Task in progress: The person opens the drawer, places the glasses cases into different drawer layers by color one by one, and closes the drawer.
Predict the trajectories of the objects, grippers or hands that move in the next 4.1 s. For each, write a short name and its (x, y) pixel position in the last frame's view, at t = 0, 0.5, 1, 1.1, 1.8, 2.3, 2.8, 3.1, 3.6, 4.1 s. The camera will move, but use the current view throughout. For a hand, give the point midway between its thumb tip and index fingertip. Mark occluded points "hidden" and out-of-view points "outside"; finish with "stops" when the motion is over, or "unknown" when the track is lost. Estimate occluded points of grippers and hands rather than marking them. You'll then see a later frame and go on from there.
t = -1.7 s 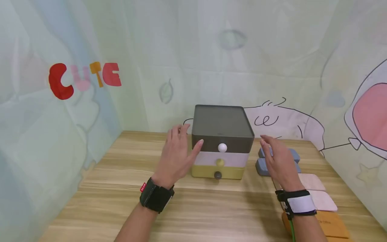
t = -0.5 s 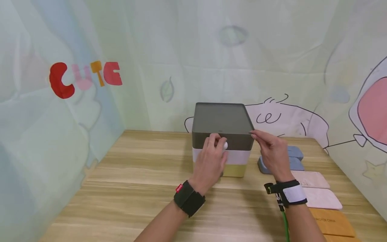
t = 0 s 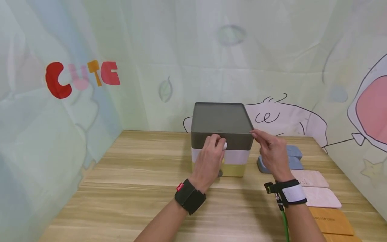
dark gray drawer with white knob: (222, 141) (222, 142) (222, 144) (222, 144) (222, 146) (223, 148) (223, 149) (223, 151) (223, 153) (224, 158)
left hand: (217, 146) (216, 148) (217, 148) (216, 148) (217, 151) (217, 154) (218, 158) (218, 161) (216, 165) (217, 173)

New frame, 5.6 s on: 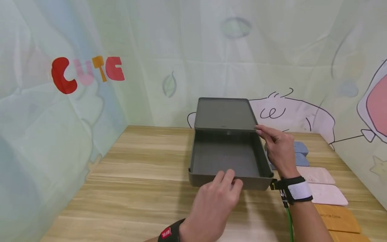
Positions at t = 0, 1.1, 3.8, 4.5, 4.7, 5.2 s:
orange glasses case: (342, 238) (342, 238) (331, 241) (335, 236) (333, 232) (326, 210)
right hand: (248, 128) (261, 144) (318, 241) (312, 236) (313, 231) (311, 207)

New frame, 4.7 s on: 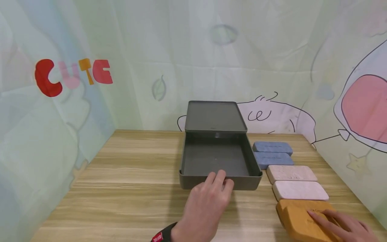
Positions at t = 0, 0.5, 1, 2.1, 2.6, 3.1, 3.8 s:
orange glasses case: (317, 225) (309, 204) (300, 181) (250, 146) (231, 140) (217, 142) (218, 150)
right hand: (299, 226) (296, 203) (289, 182) (244, 148) (224, 143) (209, 146) (209, 153)

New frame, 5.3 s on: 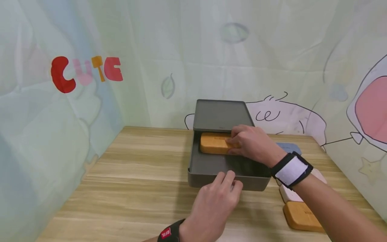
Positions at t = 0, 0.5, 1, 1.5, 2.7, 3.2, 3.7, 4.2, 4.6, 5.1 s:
orange glasses case: (310, 217) (310, 217) (310, 217) (310, 217) (310, 217) (315, 216) (315, 216) (317, 209) (315, 199) (313, 185)
right hand: (220, 148) (219, 144) (227, 144) (266, 155) (298, 218) (298, 218) (296, 215) (298, 208) (299, 199) (297, 185)

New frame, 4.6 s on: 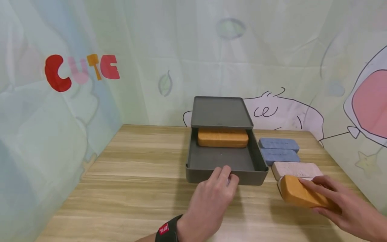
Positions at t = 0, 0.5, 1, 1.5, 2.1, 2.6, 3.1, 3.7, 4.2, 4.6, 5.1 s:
orange glasses case: (310, 194) (308, 179) (303, 166) (292, 155) (266, 147) (241, 144) (231, 144) (225, 151) (224, 156) stops
right hand: (296, 194) (295, 181) (292, 169) (283, 159) (256, 151) (230, 149) (219, 148) (211, 154) (212, 159) (213, 157) (240, 124)

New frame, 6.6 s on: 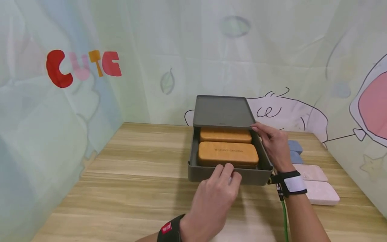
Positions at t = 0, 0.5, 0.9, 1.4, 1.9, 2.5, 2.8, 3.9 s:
dark gray drawer with white knob: (227, 159) (227, 157) (227, 155) (228, 153) (228, 149) (227, 146) (226, 143) (224, 138)
orange glasses case: (228, 154) (228, 151) (227, 149) (227, 143) (227, 138) (226, 135) (225, 133) (224, 130)
left hand: (222, 181) (223, 177) (222, 173) (223, 166) (223, 158) (222, 154) (221, 151) (220, 145)

